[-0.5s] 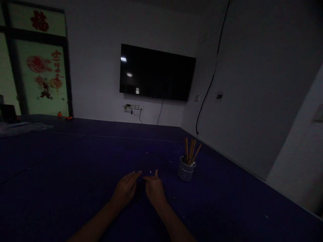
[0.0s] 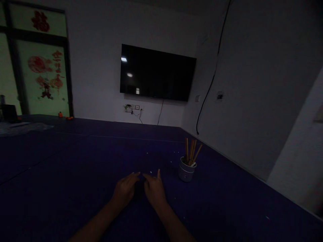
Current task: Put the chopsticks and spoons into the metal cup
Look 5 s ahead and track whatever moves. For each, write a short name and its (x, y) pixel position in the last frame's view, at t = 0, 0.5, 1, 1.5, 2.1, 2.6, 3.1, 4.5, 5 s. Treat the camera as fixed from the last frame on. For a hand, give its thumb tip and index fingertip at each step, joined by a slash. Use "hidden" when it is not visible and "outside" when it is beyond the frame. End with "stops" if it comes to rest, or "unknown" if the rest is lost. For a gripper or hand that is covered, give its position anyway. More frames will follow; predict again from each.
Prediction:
metal cup: (187, 170) (187, 170) (187, 170) (187, 168) (188, 167) (180, 165) (140, 176) (107, 158) (107, 161)
bunch of wooden chopsticks: (191, 155) (191, 155) (191, 155) (190, 155) (190, 155) (186, 153) (140, 161) (104, 147) (104, 147)
white soup spoon: (194, 164) (194, 164) (194, 164) (194, 164) (195, 163) (190, 163) (150, 168) (113, 150) (113, 151)
left hand: (132, 183)/(141, 180) (131, 181)/(140, 178) (131, 183)/(139, 185) (132, 185)/(140, 185) (130, 191)/(137, 192) (132, 186)/(139, 187) (144, 185)/(138, 163) (114, 160)/(104, 151) (97, 146)/(90, 147)
right hand: (148, 182)/(140, 175) (151, 184)/(141, 175) (162, 170)/(161, 165) (182, 167)/(188, 164) (183, 166)/(190, 165) (178, 163)/(182, 163) (140, 179)/(142, 177) (140, 183)/(138, 173) (141, 181)/(140, 173)

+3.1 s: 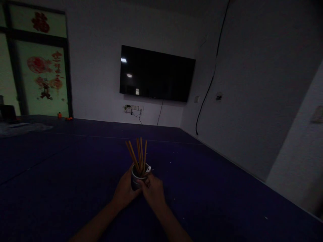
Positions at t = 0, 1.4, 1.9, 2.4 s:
metal cup: (140, 177) (106, 159) (106, 162) (106, 162)
bunch of wooden chopsticks: (140, 161) (103, 148) (103, 148) hidden
white soup spoon: (149, 169) (112, 151) stops
left hand: (143, 186)/(137, 164) (113, 161)/(103, 152) (96, 146)/(89, 147) unknown

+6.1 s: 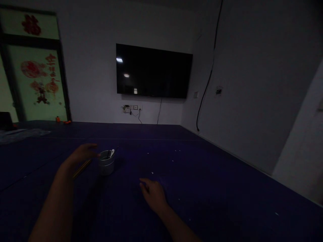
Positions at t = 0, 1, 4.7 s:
bunch of wooden chopsticks: (81, 169) (69, 181) (69, 181)
left hand: (99, 156)/(98, 149) (116, 156)/(115, 153) unknown

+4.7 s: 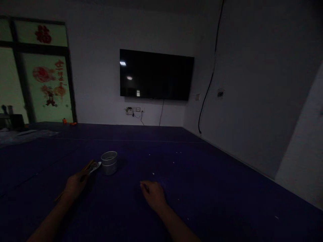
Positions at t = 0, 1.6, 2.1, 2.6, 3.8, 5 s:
long metal spoons: hidden (87, 174) (92, 169) (91, 169) (86, 176) (86, 176)

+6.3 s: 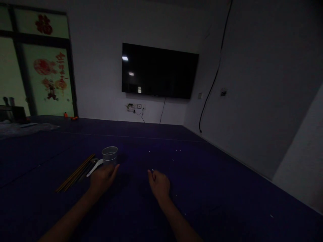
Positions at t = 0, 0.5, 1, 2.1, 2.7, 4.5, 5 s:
left hand: (117, 167)/(112, 175) (138, 183)/(133, 192) (138, 181)/(133, 191) (84, 169)/(80, 174) unknown
right hand: (150, 170)/(151, 181) (149, 172)/(150, 183) (146, 176)/(149, 185) stops

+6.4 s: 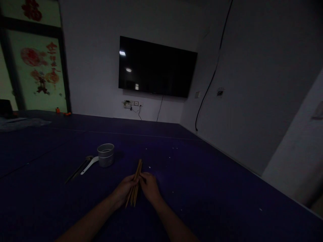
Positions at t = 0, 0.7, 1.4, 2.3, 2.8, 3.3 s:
left hand: (141, 180)/(144, 177) (136, 180)/(141, 173) (132, 177)/(138, 173) (129, 179)/(133, 180) (130, 178)/(135, 176) (129, 180)/(133, 179)
right hand: (139, 178)/(134, 179) (137, 182)/(132, 178) (134, 184)/(130, 180) (135, 184)/(130, 183) (134, 186)/(128, 184) (132, 188)/(129, 184)

